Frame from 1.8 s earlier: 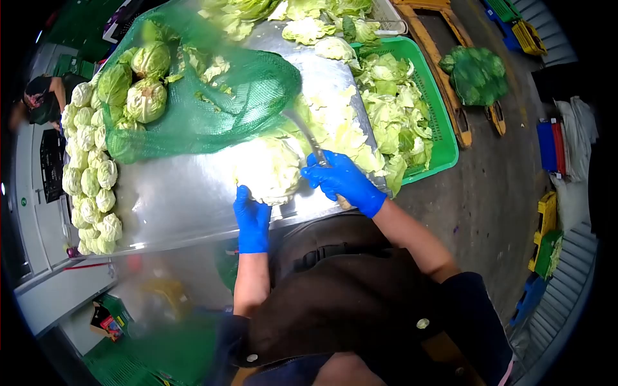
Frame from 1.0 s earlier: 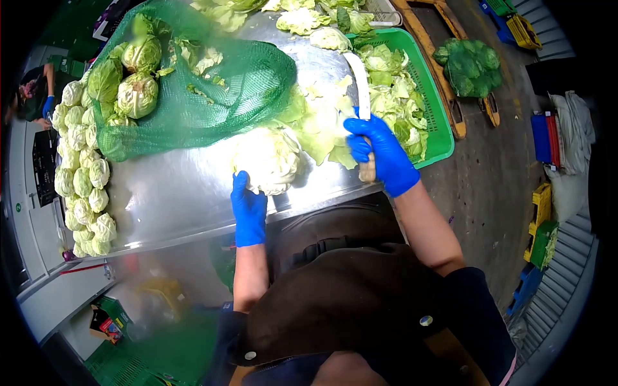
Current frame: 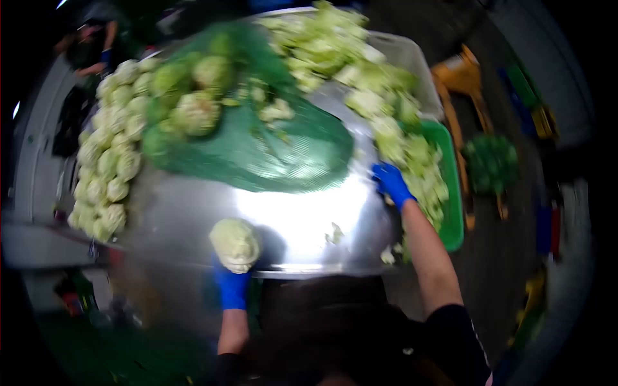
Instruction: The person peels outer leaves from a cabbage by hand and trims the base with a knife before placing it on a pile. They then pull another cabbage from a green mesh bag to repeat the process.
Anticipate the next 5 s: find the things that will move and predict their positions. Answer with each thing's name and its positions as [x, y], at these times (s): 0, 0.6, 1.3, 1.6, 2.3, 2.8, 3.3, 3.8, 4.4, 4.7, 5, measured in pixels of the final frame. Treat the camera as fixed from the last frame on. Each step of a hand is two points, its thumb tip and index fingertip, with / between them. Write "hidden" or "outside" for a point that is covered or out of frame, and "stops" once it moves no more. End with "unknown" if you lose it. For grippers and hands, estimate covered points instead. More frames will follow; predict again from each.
pale peeled cabbage: [236, 244] [121, 189] [84, 201] [92, 190] hidden hidden hidden hidden hidden hidden hidden
curved knife: [378, 162] [375, 201] [370, 206] [366, 204] [371, 202] [371, 199] [369, 199] [373, 212] [386, 234] [380, 224] [372, 216]
large cabbage with brown stem: [197, 113] [197, 113] [197, 113] [197, 113] [197, 113] [230, 118] [296, 161] [337, 214] [347, 209] [343, 205] [342, 205]
round green cabbage: [172, 83] [172, 83] [172, 83] [172, 83] [172, 83] [173, 77] [297, 165] stops
left hand: [216, 250]/[227, 235] [119, 197]/[118, 190] [70, 195]/[74, 192] [80, 185]/[86, 182] [176, 108]/[172, 108] [204, 123]/[203, 121] [294, 172]/[293, 148] [323, 231]/[319, 190] [345, 219]/[324, 186] [340, 210]/[326, 181] [342, 206]/[327, 181]
right hand: [378, 169]/[376, 168] [372, 196]/[367, 197] [367, 200]/[364, 203] [369, 197]/[364, 201] [364, 198]/[357, 201] [362, 197]/[355, 201] [360, 199]/[356, 200] [370, 213]/[364, 217] [383, 236]/[383, 231] [377, 228]/[380, 222] [371, 223]/[374, 216]

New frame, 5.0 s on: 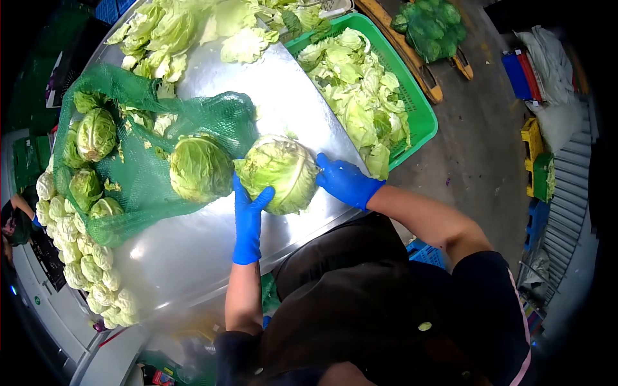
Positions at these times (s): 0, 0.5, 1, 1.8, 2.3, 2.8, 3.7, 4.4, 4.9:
curved knife: [317, 168] hidden hidden [382, 128] [308, 193] [307, 184] [307, 167] [343, 150] [319, 155]
large cabbage with brown stem: [277, 175] [279, 175] [308, 181] [288, 201] [283, 195] [286, 184] [290, 171] [308, 183] [300, 168]
left hand: [272, 188]/[245, 165] [275, 196]/[242, 168] [327, 205]/[272, 178] [290, 237]/[255, 197] [291, 208]/[255, 184] [295, 201]/[261, 176] [320, 191]/[256, 161] [308, 214]/[294, 155] [328, 188]/[264, 162]
right hand: [319, 177]/[319, 166] [320, 170]/[314, 154] [349, 202]/[352, 167] [376, 131]/[376, 117] [303, 214]/[307, 166] [306, 154]/[310, 135] [310, 183]/[317, 145] [323, 162]/[337, 110] [307, 167]/[316, 137]

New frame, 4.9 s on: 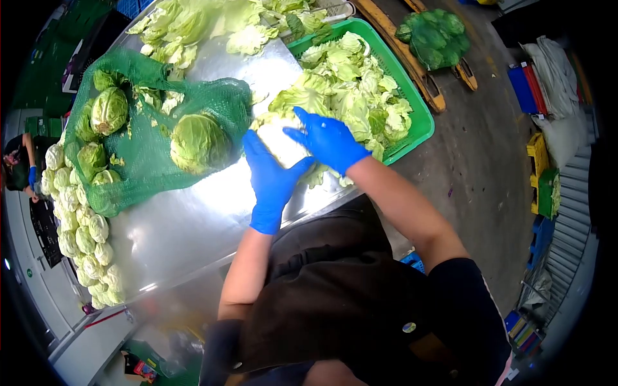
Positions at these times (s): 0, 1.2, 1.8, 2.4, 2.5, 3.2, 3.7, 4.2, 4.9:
curved knife: [300, 128] [315, 109] [304, 135] [340, 134] [325, 142] [336, 122] [327, 112] [303, 115] [329, 105]
large cabbage with brown stem: [285, 145] [286, 160] [280, 164] [290, 141] [290, 145] [287, 144] [301, 137] [295, 129] [298, 155]
heap of peeled cabbage leaves: [299, 108] [314, 155] [318, 176] stops
left hand: [308, 161]/[251, 132] [298, 185]/[250, 146] [304, 207]/[255, 181] [305, 168]/[261, 124] [306, 168]/[262, 125] [300, 174]/[261, 127] [314, 162]/[269, 122] [316, 149]/[271, 111] [311, 182]/[269, 148]
right hand: [287, 136]/[300, 114] [307, 116]/[314, 107] [291, 147]/[301, 129] [323, 137]/[335, 114] [311, 146]/[322, 114] [327, 130]/[325, 103] [313, 118]/[316, 102] [311, 120]/[314, 100] [315, 117]/[322, 81]

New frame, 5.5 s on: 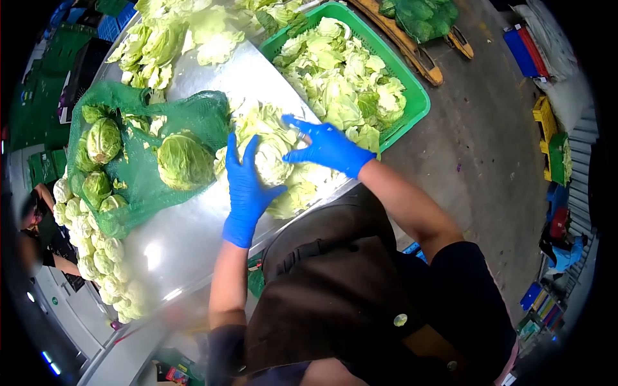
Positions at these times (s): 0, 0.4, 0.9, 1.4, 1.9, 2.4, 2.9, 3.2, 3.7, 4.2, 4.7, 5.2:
curved knife: [302, 137] [304, 119] [290, 154] [277, 125] [269, 143] [280, 136] [291, 129] [277, 133] [282, 160] [280, 152] [288, 146] [285, 153]
large cabbage with brown stem: [269, 158] [257, 170] [256, 178] [253, 156] [256, 146] [263, 152] [255, 169] [263, 166] [267, 159] [270, 153] [267, 155] [267, 158]
heap of peeled cabbage leaves: [297, 169] [295, 165] [291, 122] stops
left hand: [281, 184]/[255, 137] [274, 188]/[231, 154] [232, 192]/[259, 183] [270, 177]/[214, 150] [282, 162]/[223, 137] [288, 171]/[229, 147] [279, 190]/[224, 176] [265, 202]/[229, 153] [288, 173]/[232, 148] [298, 167]/[241, 141] [292, 165]/[240, 144] [292, 168]/[239, 150]
right hand: [287, 160]/[288, 126] [300, 128]/[300, 116] [277, 172]/[273, 131] [277, 155]/[279, 130] [283, 151]/[273, 119] [273, 123]/[272, 104] [273, 143]/[288, 105] [275, 163]/[272, 122] [294, 171]/[295, 136] [293, 167]/[296, 136] [286, 150]/[293, 138] [291, 164]/[298, 146]

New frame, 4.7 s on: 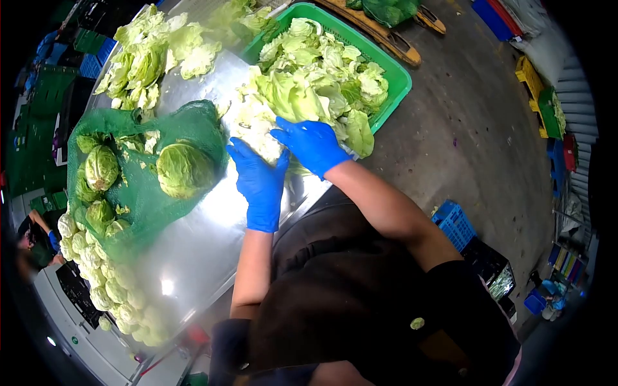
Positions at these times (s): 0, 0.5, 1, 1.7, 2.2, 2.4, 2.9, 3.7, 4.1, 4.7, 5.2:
curved knife: [277, 132] [276, 138] [273, 144] [271, 152] [283, 137] [286, 138] [280, 138] [272, 78] [250, 169] [240, 175] [252, 177]
large cabbage with brown stem: [259, 145] [259, 147] [261, 151] [259, 171] [260, 159] [259, 160] [262, 184] [245, 199] [248, 199] [235, 221] [236, 216]
heap of peeled cabbage leaves: [280, 101] [280, 101] [280, 101] [280, 101] [280, 101] [280, 101] [280, 101] [297, 84] [304, 89] stops
left hand: [285, 152]/[232, 139] [285, 154]/[231, 145] [288, 165]/[236, 159] [283, 183]/[242, 163] [273, 164]/[231, 146] [275, 168]/[232, 151] [279, 197]/[228, 183] [222, 208]/[234, 192] [219, 207]/[233, 185] [266, 210]/[243, 197] [253, 196]/[228, 185]
right hand: [276, 136]/[281, 125] [283, 148]/[288, 131] [270, 122]/[284, 121] [282, 162]/[277, 146] [287, 158]/[288, 135] [286, 160]/[292, 137] [286, 160]/[286, 130] [265, 90]/[256, 66] [238, 183]/[230, 172] [253, 195]/[240, 180] [250, 194]/[248, 186]

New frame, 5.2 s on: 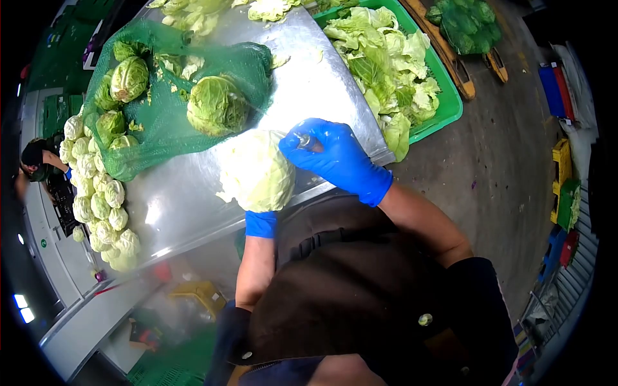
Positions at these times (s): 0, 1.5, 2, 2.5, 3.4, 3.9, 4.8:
curved knife: [297, 137] [313, 114] [342, 139] [292, 132] [321, 100] [318, 99] [246, 116]
large cabbage with brown stem: [257, 171] [267, 153] [271, 157] [284, 158] [285, 133] [274, 144] [203, 168]
left hand: [283, 157]/[261, 136] [259, 158]/[261, 137] [248, 161]/[267, 140] [252, 157]/[262, 142] [217, 173]/[251, 147] [234, 166]/[249, 139] [190, 186]/[188, 156]
right hand: [289, 153]/[289, 145] [306, 142]/[304, 129] [334, 149]/[329, 137] [294, 168]/[293, 156] [312, 144]/[304, 95] [312, 123]/[308, 118] [240, 140]/[237, 134]

